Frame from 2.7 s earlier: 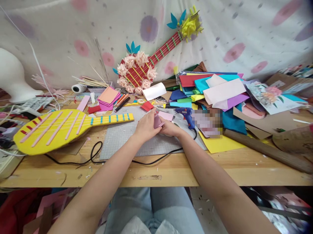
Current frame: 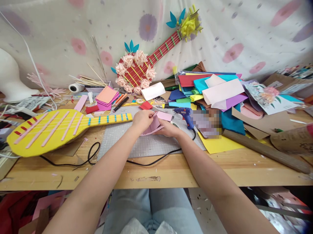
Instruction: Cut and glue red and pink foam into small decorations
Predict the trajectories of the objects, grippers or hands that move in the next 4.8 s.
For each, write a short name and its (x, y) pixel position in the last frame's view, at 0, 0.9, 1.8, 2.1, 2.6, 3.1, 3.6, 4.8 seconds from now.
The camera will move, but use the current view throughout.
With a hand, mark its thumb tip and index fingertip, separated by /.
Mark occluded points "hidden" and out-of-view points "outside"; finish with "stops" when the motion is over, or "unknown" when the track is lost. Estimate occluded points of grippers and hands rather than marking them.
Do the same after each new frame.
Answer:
blue hot glue gun: (185, 114) (185, 114) (185, 114) (185, 114) (185, 114) (185, 114) (185, 114) (182, 108)
right hand: (152, 133)/(150, 124) (152, 133)/(150, 123) (152, 133)/(150, 125) (153, 132)/(150, 126) (153, 133)/(150, 126) (153, 133)/(150, 126) (156, 134)/(151, 123) (176, 111)/(176, 115)

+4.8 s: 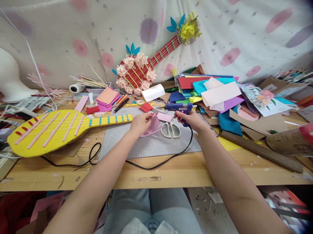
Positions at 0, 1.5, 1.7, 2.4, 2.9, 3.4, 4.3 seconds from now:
blue hot glue gun: (182, 110) (175, 113) (175, 113) (174, 113) (175, 113) (174, 113) (172, 115)
right hand: (176, 112)/(176, 117) (171, 114)/(173, 120) (171, 114)/(173, 119) (171, 114)/(173, 119) (170, 114)/(173, 119) (171, 114)/(173, 120) (169, 117)/(172, 122)

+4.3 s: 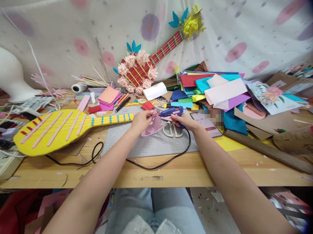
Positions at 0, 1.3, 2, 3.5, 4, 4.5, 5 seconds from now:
blue hot glue gun: (174, 114) (186, 113) stops
right hand: (171, 115)/(174, 121) (181, 116)/(187, 115) (160, 118)/(161, 122) stops

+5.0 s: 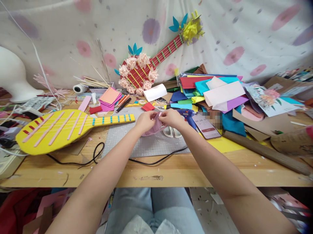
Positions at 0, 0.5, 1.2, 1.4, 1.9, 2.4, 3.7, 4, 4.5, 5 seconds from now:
pink foam craft piece: (156, 125) (156, 125) (154, 126) (152, 126) (149, 120) (152, 122) (150, 120) (147, 119) (144, 119) (144, 120)
blue hot glue gun: (187, 115) (187, 115) (187, 115) (187, 115) (187, 115) (187, 115) (188, 114) (188, 114) (179, 123) (176, 124)
left hand: (155, 120)/(160, 115) (154, 121)/(159, 112) (150, 140)/(151, 117) (145, 138)/(148, 113) (141, 122)/(147, 105) (155, 132)/(154, 123) (149, 125)/(156, 129) stops
right hand: (162, 119)/(161, 123) (160, 118)/(161, 122) (172, 120)/(172, 124) (174, 122)/(173, 126) (176, 125)/(176, 129) (183, 119)/(188, 116) (186, 113)/(183, 115) (187, 115)/(183, 117) (177, 126)/(178, 132) (173, 128)/(176, 133)

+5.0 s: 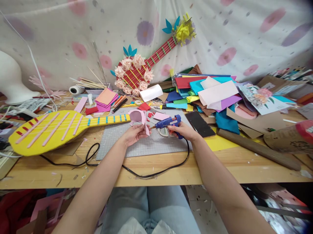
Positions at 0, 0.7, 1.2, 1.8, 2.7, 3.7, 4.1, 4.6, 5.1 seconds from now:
blue hot glue gun: (170, 123) (175, 118) (170, 123) (169, 125) (169, 124) (184, 115) (181, 114) (173, 123) (173, 123)
right hand: (168, 127)/(170, 132) (173, 121)/(172, 127) (168, 128)/(170, 133) (167, 130)/(171, 135) (166, 129)/(171, 134) (178, 115)/(177, 121) (177, 115)/(184, 114) (150, 127)/(156, 124) (150, 125)/(151, 127)

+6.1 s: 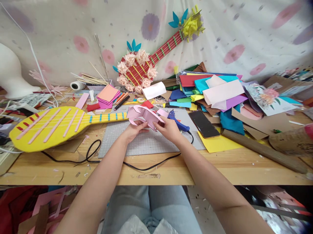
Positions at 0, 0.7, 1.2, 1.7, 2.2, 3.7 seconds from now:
pink foam craft piece: (145, 117) (145, 117) (146, 116) (145, 116) (144, 114) (138, 116)
left hand: (149, 123)/(149, 124) (148, 124)/(149, 123) (148, 124)/(149, 123) (147, 122)/(149, 122) (148, 120)/(148, 121) (132, 118)/(145, 116)

